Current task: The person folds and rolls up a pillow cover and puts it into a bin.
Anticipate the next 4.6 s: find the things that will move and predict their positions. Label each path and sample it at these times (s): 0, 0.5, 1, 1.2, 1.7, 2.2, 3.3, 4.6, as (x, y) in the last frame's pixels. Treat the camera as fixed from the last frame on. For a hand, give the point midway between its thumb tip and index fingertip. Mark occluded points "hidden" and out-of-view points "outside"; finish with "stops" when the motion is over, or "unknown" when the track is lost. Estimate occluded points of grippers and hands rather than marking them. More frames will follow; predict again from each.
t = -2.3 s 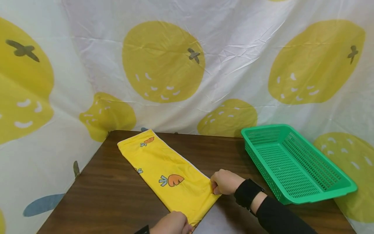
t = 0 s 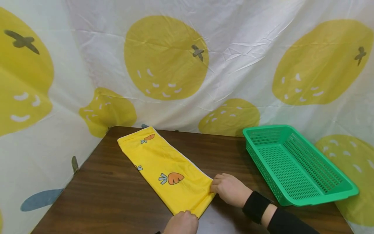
yellow carrot-print pillow cover: (167, 170) (169, 170) (175, 173) stops
right hand: (208, 185) (211, 185) (216, 190) (218, 191) (215, 187) stops

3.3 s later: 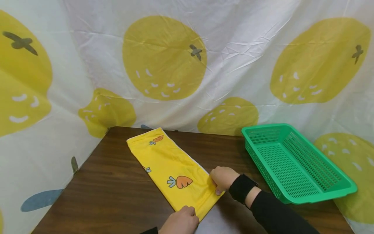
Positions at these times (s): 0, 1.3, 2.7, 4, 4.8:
right hand: (212, 185) (212, 185) (207, 181) stops

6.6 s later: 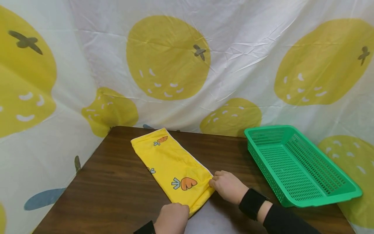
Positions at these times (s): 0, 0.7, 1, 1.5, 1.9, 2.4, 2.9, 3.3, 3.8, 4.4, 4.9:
yellow carrot-print pillow cover: (175, 171) (175, 171) (176, 171) (188, 173) (192, 175) (198, 180) (199, 180) stops
left hand: (183, 212) (181, 206) (181, 209) (182, 213) (181, 212) (179, 219) (180, 217) (180, 217) (185, 215) (184, 214) (183, 210)
right hand: (209, 181) (209, 181) (209, 182) (218, 193) (222, 202) (222, 209) (223, 204) (226, 210) (224, 206) (224, 204) (222, 212)

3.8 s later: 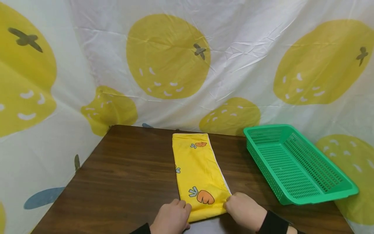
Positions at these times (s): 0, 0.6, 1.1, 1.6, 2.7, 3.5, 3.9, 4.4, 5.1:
left hand: (185, 214) (184, 212) (184, 208) (185, 209) (183, 213) (185, 210) (186, 206) (184, 203) (187, 205)
right hand: (224, 204) (224, 202) (222, 211) (222, 213) (225, 213) (225, 209) (225, 212) (222, 213) (223, 214)

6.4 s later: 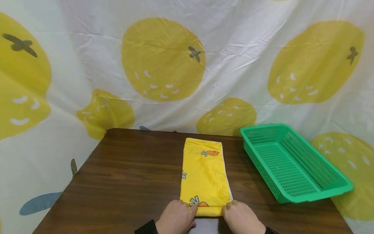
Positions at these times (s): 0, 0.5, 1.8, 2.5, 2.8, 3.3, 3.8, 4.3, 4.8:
left hand: (188, 212) (182, 208) (183, 200) (182, 199) (182, 199) (182, 197) (195, 201) (194, 203) (189, 204)
right hand: (222, 208) (222, 206) (220, 206) (220, 199) (221, 195) (220, 192) (220, 195) (218, 200) (218, 200)

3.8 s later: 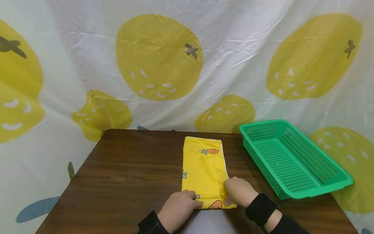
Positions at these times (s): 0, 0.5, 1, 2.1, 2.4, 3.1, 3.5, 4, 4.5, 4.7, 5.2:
left hand: (196, 200) (195, 202) (190, 203) (184, 197) (183, 197) (182, 199) (180, 200) (183, 200) stops
right hand: (221, 193) (219, 198) (219, 199) (221, 196) (220, 196) (219, 201) (220, 202) (219, 202) (219, 199) stops

